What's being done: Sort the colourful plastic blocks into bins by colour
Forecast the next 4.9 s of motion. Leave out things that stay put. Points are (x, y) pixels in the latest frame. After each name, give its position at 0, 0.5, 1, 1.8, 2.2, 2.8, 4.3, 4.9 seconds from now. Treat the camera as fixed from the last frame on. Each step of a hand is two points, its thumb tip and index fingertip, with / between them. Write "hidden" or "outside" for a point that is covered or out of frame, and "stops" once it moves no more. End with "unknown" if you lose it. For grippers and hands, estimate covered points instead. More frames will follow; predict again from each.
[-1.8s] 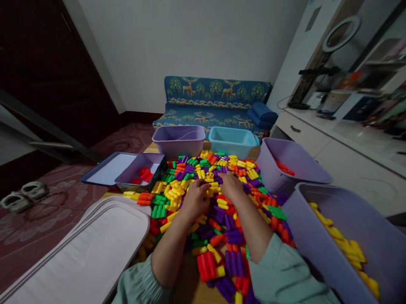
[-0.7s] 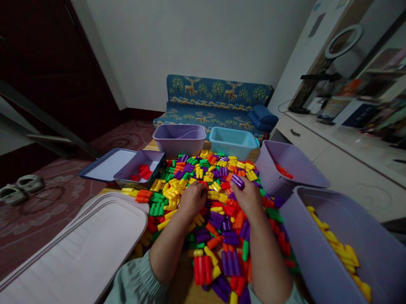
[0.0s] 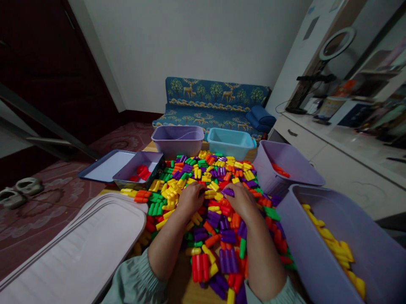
purple plastic blocks: (228, 193) (224, 190) (216, 183) (213, 182) (211, 182) (208, 182) stops
left hand: (202, 194)/(207, 191) (201, 195)/(208, 189) (214, 191)/(211, 177) (210, 188)/(210, 176) (213, 188)/(211, 178) (210, 186)/(209, 178) (209, 184)/(208, 176) (208, 182)/(209, 179)
right hand: (226, 194)/(224, 191) (222, 191)/(221, 186) (214, 180)/(212, 181) (213, 181)/(215, 180) (214, 181)/(214, 177) (212, 184)/(210, 179) stops

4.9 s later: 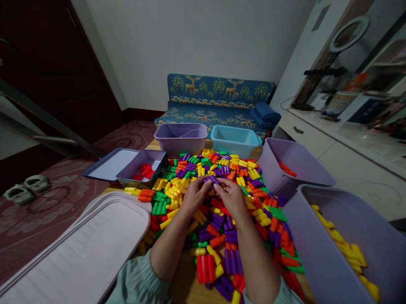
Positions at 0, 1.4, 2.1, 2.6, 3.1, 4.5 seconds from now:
purple plastic blocks: (211, 181) (210, 179) (211, 176) (197, 151) (187, 132) hidden
left hand: (212, 181)/(213, 178) (213, 181)/(214, 175) (208, 171)/(209, 169) unknown
right hand: (214, 184)/(214, 180) (216, 183)/(216, 177) (221, 177)/(221, 172) (225, 174)/(225, 172) (200, 115)/(193, 125) (211, 201)/(211, 186)

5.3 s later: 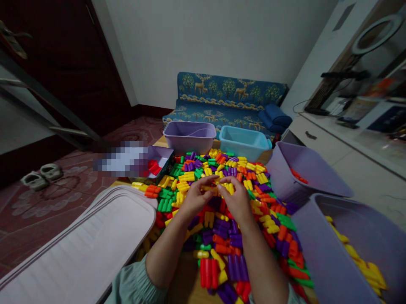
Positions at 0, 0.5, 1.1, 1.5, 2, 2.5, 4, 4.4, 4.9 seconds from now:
left hand: (213, 193)/(219, 178) (216, 188)/(213, 178) (200, 174)/(216, 176) (208, 178)/(214, 177) (222, 189)/(221, 177) (222, 189)/(220, 182) (267, 186)/(276, 175) (219, 197)/(225, 189) (217, 188)/(219, 181)
right hand: (221, 185)/(221, 184) (218, 188)/(220, 184) (209, 201)/(207, 187) (224, 180)/(221, 179) (219, 190)/(218, 184) (218, 193)/(219, 190) (259, 172)/(253, 168) (225, 195)/(221, 184) (219, 189)/(218, 178)

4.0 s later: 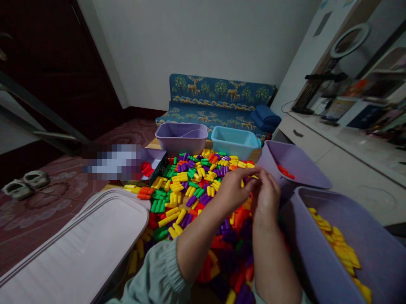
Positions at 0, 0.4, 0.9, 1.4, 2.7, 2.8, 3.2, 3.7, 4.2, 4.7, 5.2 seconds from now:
yellow plastic blocks: hidden (212, 189) (213, 184) (210, 182) (212, 188) (213, 188) (215, 186) (244, 172) (325, 189) hidden hidden
left hand: (254, 181)/(263, 171) (211, 195)/(217, 187) (209, 186)/(211, 180) (206, 182)/(206, 174) (212, 190)/(213, 176) (212, 188)/(212, 176) (214, 180)/(215, 178) (243, 175)/(245, 166) (305, 159)/(321, 171) (312, 161)/(329, 171) (205, 193)/(208, 183)
right hand: (248, 169)/(242, 165) (217, 193)/(213, 183) (211, 187)/(209, 177) (211, 181)/(212, 179) (211, 189)/(213, 174) (211, 187)/(212, 176) (212, 181)/(216, 178) (242, 175)/(248, 169) (349, 209)/(338, 198) (375, 230)/(346, 202) (227, 180)/(227, 178)

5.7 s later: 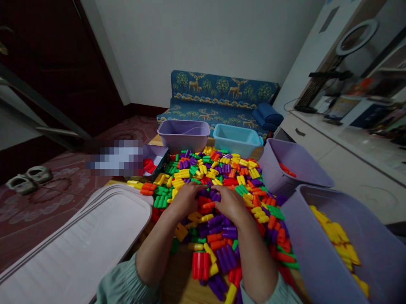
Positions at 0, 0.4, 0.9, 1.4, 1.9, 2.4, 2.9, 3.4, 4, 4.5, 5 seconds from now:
purple plastic blocks: (212, 194) (209, 185) (207, 183) (193, 183) (192, 181) (193, 181) (193, 183) (196, 182) (207, 183) (205, 186) (206, 183)
left hand: (197, 200)/(208, 189) (207, 186)/(207, 179) (203, 176)/(209, 177) (196, 175)/(196, 178) (195, 175)/(195, 177) (194, 175)/(194, 175) (193, 174)/(194, 171) (197, 177)/(196, 172) (206, 180)/(209, 178) (203, 176)/(208, 176) (209, 183)/(209, 175)
right hand: (217, 201)/(211, 187) (213, 185)/(212, 181) (210, 182)/(212, 179) (211, 224)/(204, 216) (190, 262)/(180, 262) (205, 211)/(201, 201) (210, 195)/(207, 187) (219, 194)/(215, 185) (206, 188)/(209, 179) (203, 192)/(204, 182) (209, 189)/(208, 178)

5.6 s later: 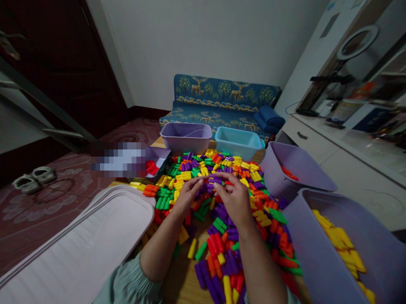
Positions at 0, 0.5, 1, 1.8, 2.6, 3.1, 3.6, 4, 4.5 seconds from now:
purple plastic blocks: (211, 182) (208, 185) (210, 182) (209, 181) (209, 179) (209, 151) hidden hidden hidden
left hand: (205, 180)/(208, 178) (211, 185)/(212, 183) (209, 183)/(211, 180) (207, 180)/(206, 178) (212, 181)/(211, 177) (209, 146)/(209, 147) (192, 119)/(193, 120) (205, 161)/(204, 155) (205, 190)/(207, 178)
right hand: (216, 184)/(215, 174) (211, 191)/(212, 179) (211, 187)/(213, 180) (216, 181)/(217, 178) (211, 183)/(215, 180) (206, 153)/(206, 149) (194, 124)/(196, 125) (210, 160)/(209, 158) (219, 193)/(219, 178)

